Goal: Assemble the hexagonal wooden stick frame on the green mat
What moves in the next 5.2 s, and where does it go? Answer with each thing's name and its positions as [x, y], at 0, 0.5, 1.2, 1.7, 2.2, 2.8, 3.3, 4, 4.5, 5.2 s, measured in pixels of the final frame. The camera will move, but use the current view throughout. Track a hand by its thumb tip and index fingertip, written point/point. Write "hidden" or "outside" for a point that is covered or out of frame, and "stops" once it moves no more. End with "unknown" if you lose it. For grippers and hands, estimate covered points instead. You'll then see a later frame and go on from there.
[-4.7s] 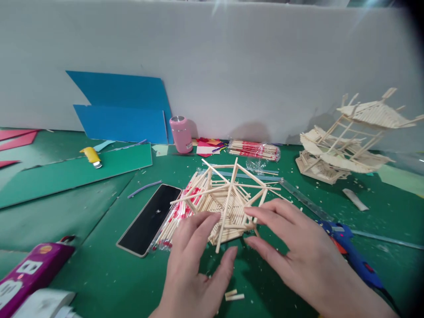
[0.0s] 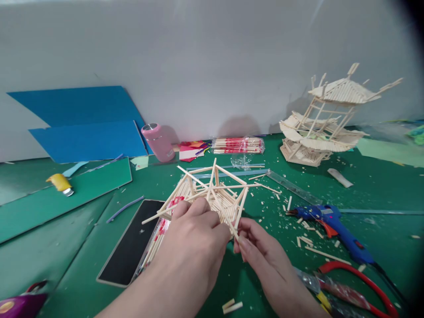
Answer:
hexagonal wooden stick frame: [215, 201] [214, 201] [209, 213] [208, 216] [206, 215] [205, 214] [206, 213] [214, 202] [212, 202] [208, 208]
left hand: [226, 233]/[220, 253] [224, 231]/[220, 252] [195, 284]/[189, 239] [199, 258]/[201, 243] [198, 252]/[204, 245] [198, 250]/[203, 245] [197, 250]/[203, 247] [225, 236]/[226, 246] [220, 238]/[221, 250] [211, 252]/[212, 215]
right hand: [239, 234]/[230, 233] [240, 235]/[231, 234] [243, 239]/[233, 228] [244, 237]/[235, 225] [241, 238]/[232, 225] [240, 237]/[230, 226] [240, 236]/[230, 228] [235, 230]/[228, 244] [232, 226]/[225, 238] [243, 242]/[246, 230]

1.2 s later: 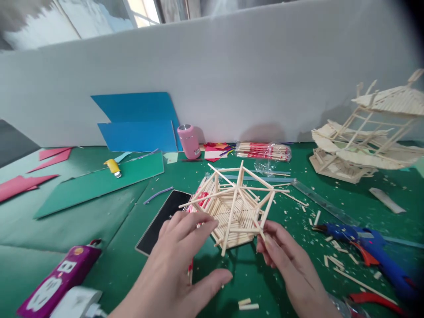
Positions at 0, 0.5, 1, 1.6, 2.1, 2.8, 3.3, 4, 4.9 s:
hexagonal wooden stick frame: [235, 208] [235, 211] [233, 209] [233, 208] [233, 208] [241, 198] [239, 198] [237, 203] [231, 203]
left hand: [224, 264]/[221, 225] [228, 244]/[230, 232] [226, 239]/[232, 234] [226, 237]/[231, 234] [225, 237]/[230, 235] [252, 231]/[251, 240] [247, 232]/[246, 243] [238, 242]/[241, 209] [227, 236]/[239, 237]
right hand: [268, 238]/[257, 227] [269, 237]/[258, 225] [267, 237]/[256, 224] [266, 235]/[254, 225] [265, 234]/[254, 226] [262, 227]/[253, 239] [258, 224]/[249, 234] [270, 240]/[273, 229] [246, 228]/[245, 240]

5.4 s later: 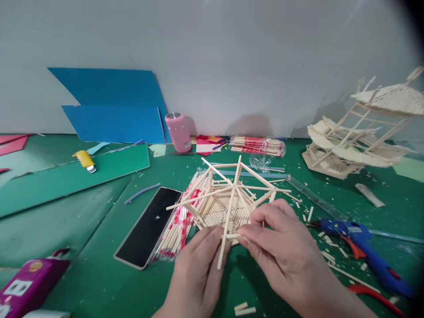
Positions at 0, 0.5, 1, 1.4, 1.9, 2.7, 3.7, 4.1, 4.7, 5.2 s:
left hand: [225, 244]/[239, 244] [225, 244]/[240, 248] [227, 243]/[238, 245] [226, 247]/[238, 242] [228, 245]/[238, 238] [226, 245]/[236, 237] [223, 265]/[212, 226] [253, 239]/[252, 236] [253, 234]/[248, 248] [251, 234]/[247, 256]
right hand: [247, 235]/[244, 247] [246, 234]/[246, 246] [246, 233]/[244, 242] [247, 235]/[245, 246] [255, 234]/[243, 233] [250, 229]/[243, 238] [291, 253]/[292, 236] [263, 246]/[258, 230] [261, 235]/[259, 242] [260, 236]/[257, 243]

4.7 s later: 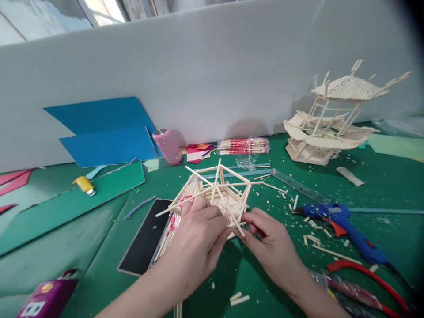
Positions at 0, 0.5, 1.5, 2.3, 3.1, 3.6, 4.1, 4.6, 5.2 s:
hexagonal wooden stick frame: [216, 201] [215, 200] [216, 204] [216, 213] [210, 215] [211, 213] [213, 212] [214, 208] [213, 206]
left hand: [230, 227]/[229, 241] [228, 227]/[227, 247] [231, 226]/[237, 231] [208, 243]/[210, 216] [215, 228]/[206, 258] [216, 226]/[208, 255] [205, 221]/[205, 229] [224, 237]/[227, 225] [229, 231]/[230, 222]
right hand: [241, 227]/[239, 234] [240, 229]/[238, 235] [239, 228]/[238, 234] [244, 232]/[245, 222] [214, 228]/[214, 234] [215, 226]/[214, 236] [219, 233]/[214, 234] [240, 235]/[240, 219] [237, 227]/[235, 221]

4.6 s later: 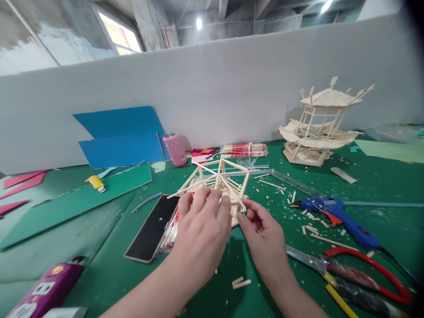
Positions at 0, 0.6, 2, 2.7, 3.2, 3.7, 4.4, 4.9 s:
left hand: [226, 211]/[229, 202] [231, 208]/[232, 202] [230, 210]/[233, 203] [227, 210]/[232, 200] [188, 241]/[192, 227] [202, 232]/[206, 221] [226, 220]/[235, 215] [245, 209]/[253, 211]
right hand: [240, 213]/[241, 203] [238, 207]/[236, 203] [243, 209]/[235, 205] [261, 199]/[254, 200] unknown

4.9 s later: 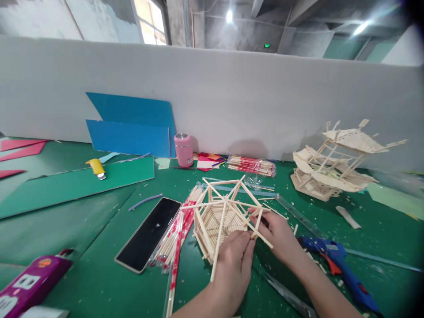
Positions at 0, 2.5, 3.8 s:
blue hot glue gun: [335, 256] [357, 240] [355, 242]
red-handled scissors: [308, 309] [308, 309] [332, 275]
left hand: [251, 242]/[259, 246] outside [207, 262]/[203, 240]
right hand: [254, 218]/[248, 217] [365, 251]/[371, 254] [304, 262]/[300, 247]

